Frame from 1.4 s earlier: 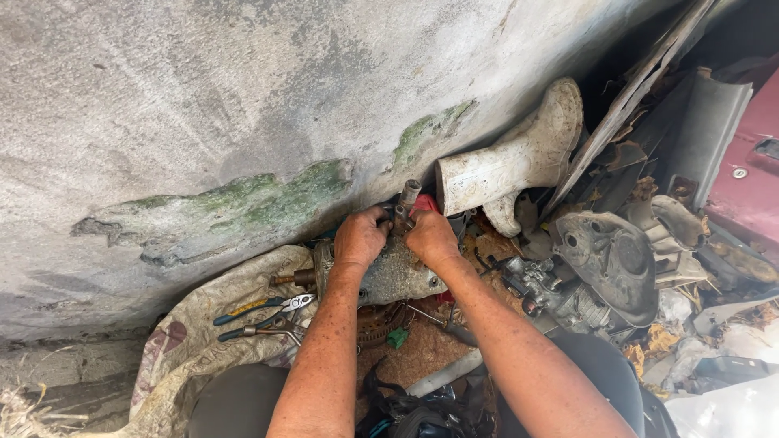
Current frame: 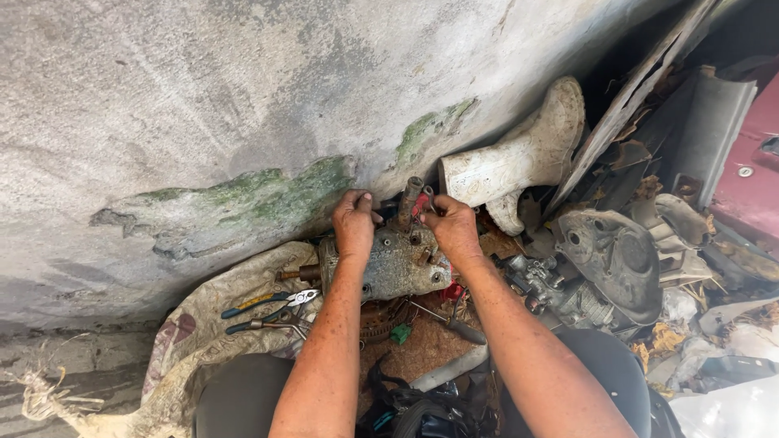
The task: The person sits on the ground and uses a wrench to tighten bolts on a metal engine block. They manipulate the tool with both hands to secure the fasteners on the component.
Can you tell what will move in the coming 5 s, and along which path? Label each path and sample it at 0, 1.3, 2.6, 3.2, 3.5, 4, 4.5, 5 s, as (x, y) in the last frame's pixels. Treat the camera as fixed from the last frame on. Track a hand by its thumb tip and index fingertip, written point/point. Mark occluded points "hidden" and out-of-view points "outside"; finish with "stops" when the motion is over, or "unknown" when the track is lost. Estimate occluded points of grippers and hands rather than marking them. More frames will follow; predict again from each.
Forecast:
small silver wrench: (427, 200) (423, 214) (465, 217) (414, 210) (428, 170) (419, 208) (412, 222) (433, 168)
left hand: (367, 197)/(373, 197) (389, 218)/(389, 212) (387, 222)/(384, 218) stops
right hand: (418, 216)/(419, 207) (423, 220)/(414, 212) (414, 214)/(408, 213) (424, 207)/(425, 211) (417, 195)/(417, 199) (419, 217)/(411, 213) (412, 226)/(405, 224) (418, 203)/(421, 206)

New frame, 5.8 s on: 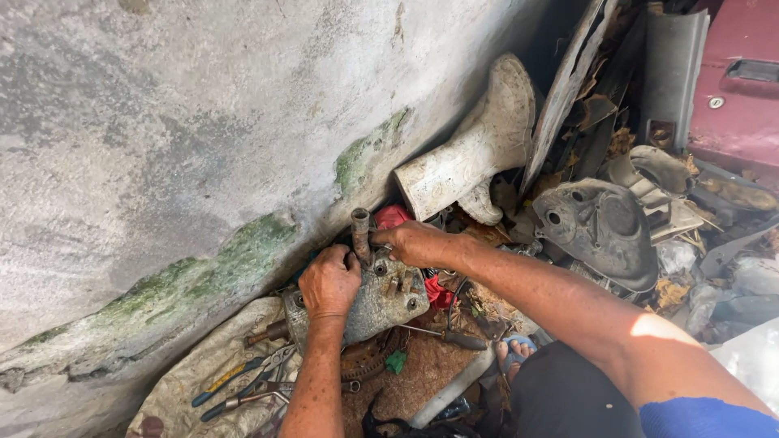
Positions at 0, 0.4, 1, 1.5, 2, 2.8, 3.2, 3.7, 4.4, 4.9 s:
small silver wrench: (383, 247) (381, 246) (375, 230) (380, 248) (379, 240) hidden hidden (380, 243) (413, 199) (378, 235)
left hand: (350, 256)/(348, 253) (351, 256)/(349, 254) (350, 258)/(347, 254) (351, 256)/(348, 253) (351, 257)/(348, 253) (350, 257)/(347, 254) (350, 256)/(348, 254) (352, 257)/(349, 257) (294, 285)/(292, 284) (275, 300)/(285, 311)
right hand: (387, 256)/(370, 244) (386, 251)/(370, 247) (381, 232)/(380, 232) (380, 257)/(367, 249) (381, 242)/(374, 242) (387, 250)/(388, 250) (375, 257)/(371, 255) (381, 251)/(377, 247) (386, 236)/(393, 235) (383, 245)/(379, 236)

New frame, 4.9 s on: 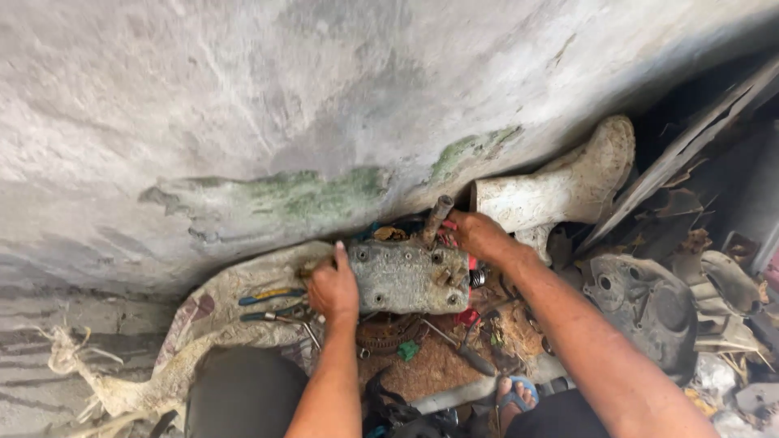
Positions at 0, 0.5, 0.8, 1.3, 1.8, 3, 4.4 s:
small silver wrench: (448, 232) (475, 270) (474, 200) (460, 234) hidden (439, 217) (441, 223)
right hand: (450, 243)/(447, 234) (441, 246)/(443, 246) (455, 232)/(457, 229) (448, 243)/(454, 245) (450, 249)/(455, 254) (451, 231)/(453, 231) (431, 196)/(429, 210)

